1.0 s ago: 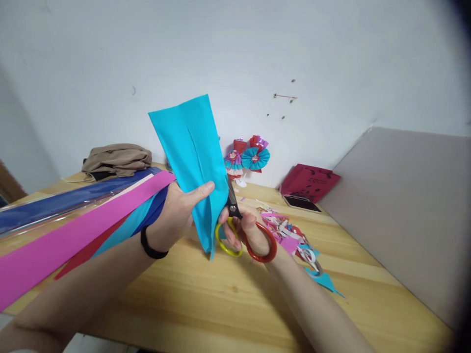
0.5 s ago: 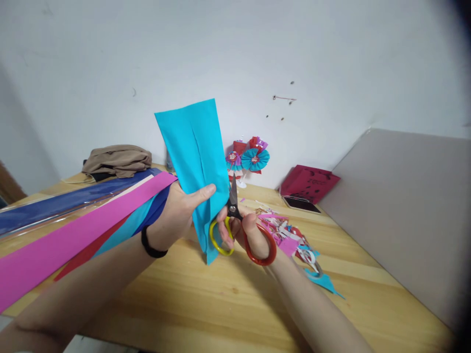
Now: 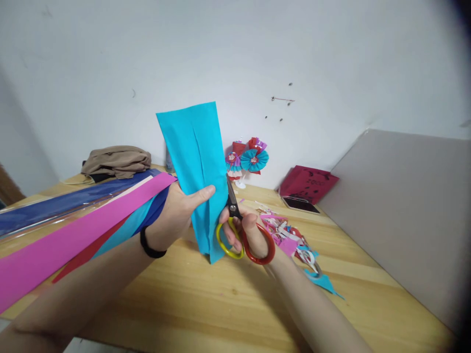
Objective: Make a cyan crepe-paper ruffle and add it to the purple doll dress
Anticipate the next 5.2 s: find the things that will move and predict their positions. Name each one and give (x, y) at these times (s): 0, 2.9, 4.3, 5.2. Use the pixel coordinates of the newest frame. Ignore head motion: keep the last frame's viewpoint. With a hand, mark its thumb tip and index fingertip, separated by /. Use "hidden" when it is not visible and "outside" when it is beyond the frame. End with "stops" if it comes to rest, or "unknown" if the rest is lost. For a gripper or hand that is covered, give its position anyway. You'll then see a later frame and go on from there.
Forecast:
wide cyan crepe-paper sheet: (198, 173) (195, 189) (200, 195) (199, 195)

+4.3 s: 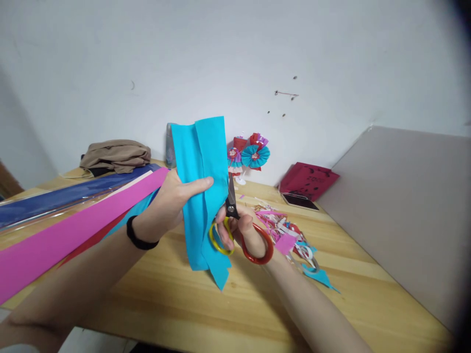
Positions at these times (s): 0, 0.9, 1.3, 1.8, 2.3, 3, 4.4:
wide cyan crepe-paper sheet: (200, 188) (199, 189) (204, 190) (204, 193) (203, 191) (208, 195) (211, 199)
red and yellow handled scissors: (234, 221) (233, 219) (235, 219) (234, 218) (235, 218) (239, 214) (246, 212)
left hand: (221, 177)/(218, 175) (220, 178)/(215, 174) (224, 183)/(219, 175) (225, 183)/(221, 176) (226, 181)/(220, 167) (225, 189)/(226, 184) (227, 193)/(229, 182)
right hand: (247, 215)/(216, 222) (246, 210)/(213, 218) (254, 211)/(216, 220) (249, 212)/(217, 221) (250, 211)/(218, 218) (253, 210)/(225, 218) (260, 207)/(231, 216)

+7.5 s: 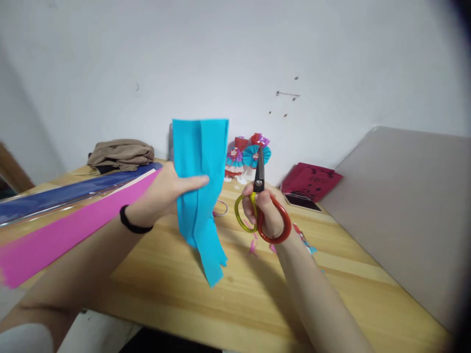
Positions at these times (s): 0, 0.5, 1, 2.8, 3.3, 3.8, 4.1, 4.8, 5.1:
wide cyan crepe-paper sheet: (199, 181) (89, 187) (120, 215) (113, 215) stops
narrow cyan crepe-paper strip: hidden (118, 244) hidden (204, 280) (171, 242) (167, 243) stops
red and yellow handled scissors: (259, 196) (256, 194) (239, 221) hidden (198, 248) stops
thin white tape roll: (220, 207) (220, 207) (220, 207) (220, 207) (216, 210) (227, 202) (224, 211) (225, 202) (225, 196)
small pink paper scrap: hidden (214, 219) (214, 219) hidden (214, 213) (230, 198) (236, 197) (234, 200) hidden
left hand: (212, 181)/(210, 164) (127, 141)/(137, 143) (154, 184)/(149, 175) (262, 251)/(275, 240) (197, 199)/(197, 206) (212, 216)/(212, 218) (225, 197)/(218, 206) (225, 204)/(215, 211) (223, 198)/(214, 209)
right hand: (260, 190)/(244, 196) (251, 187)/(244, 195) (223, 232)/(228, 229) (209, 246)/(209, 238) (223, 215)/(221, 214) (231, 204)/(232, 208) (237, 204)/(239, 206) (227, 199)/(231, 201) (233, 193)/(233, 199)

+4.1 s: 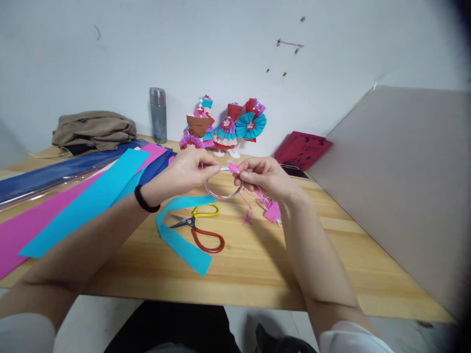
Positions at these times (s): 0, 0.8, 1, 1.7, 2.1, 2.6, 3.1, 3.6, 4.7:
thin white tape roll: (223, 183) (225, 172) (223, 166) (232, 181) (221, 181) (206, 131) (219, 158) (228, 182) (242, 182)
small pink paper scrap: (234, 169) (233, 171) hidden hidden hidden (220, 200) hidden hidden hidden
left hand: (221, 169)/(214, 180) (222, 176)/(212, 185) (220, 171)/(210, 183) (232, 177)/(229, 185) (231, 170)/(221, 183) (197, 119)/(194, 136) (222, 147)/(212, 161) (230, 173)/(222, 183) (225, 158)/(221, 176)
right hand: (236, 176)/(236, 178) (225, 171)/(229, 172) (230, 163)/(230, 171) (226, 185)/(229, 193) (224, 186)/(230, 197) (212, 192)/(215, 206) (260, 157)/(265, 164) unknown

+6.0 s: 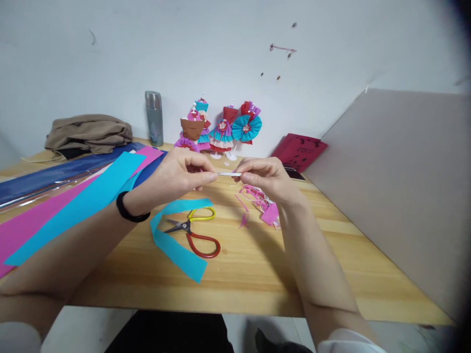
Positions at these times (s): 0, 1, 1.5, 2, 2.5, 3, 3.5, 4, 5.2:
narrow cyan crepe-paper strip: (156, 228) (156, 228) (156, 228) (156, 228) (163, 225) (168, 223) (197, 227) (246, 239) (234, 248)
red and yellow handled scissors: (190, 227) (190, 227) (190, 227) (207, 222) (216, 221) stops
thin white tape roll: (230, 176) (232, 183) (226, 160) (227, 158) (230, 169) (222, 157) (219, 158) (210, 160) (211, 172)
left hand: (218, 176)/(214, 184) (214, 164)/(209, 164) (213, 166)/(208, 177) (212, 165)/(201, 173) (217, 178)/(214, 186) (216, 163)/(211, 171) (210, 165)/(205, 175) (208, 166)/(199, 180) (219, 174)/(207, 187)
right hand: (238, 178)/(236, 177) (243, 181)/(236, 184) (213, 207)/(214, 206) (220, 229)/(220, 230) (212, 200)/(212, 201) (221, 184)/(224, 180) (241, 176)/(245, 171) (260, 165)/(266, 163) (234, 177)/(241, 171)

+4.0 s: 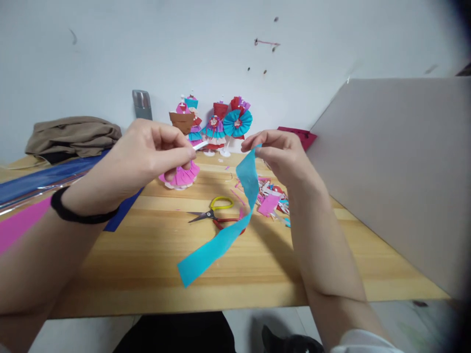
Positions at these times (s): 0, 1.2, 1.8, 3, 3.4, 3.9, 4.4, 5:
narrow cyan crepe-paper strip: (241, 224) (226, 235) (234, 212) (216, 221) (214, 220) (211, 222) (212, 222) (208, 224)
thin white tape roll: (199, 147) (202, 162) (211, 169) (215, 181) (213, 177) stops
left hand: (198, 154)/(190, 169) (211, 164)/(199, 178) (209, 165)/(206, 176) (214, 189)/(217, 199) (211, 185)/(218, 188) (214, 186)/(217, 191) (213, 184)/(204, 196) (212, 186)/(196, 193)
right hand: (251, 152)/(257, 150) (226, 165)/(233, 160) (257, 135)/(256, 144) (222, 189)/(229, 190) (222, 188)/(227, 193) (223, 191)/(223, 199) stops

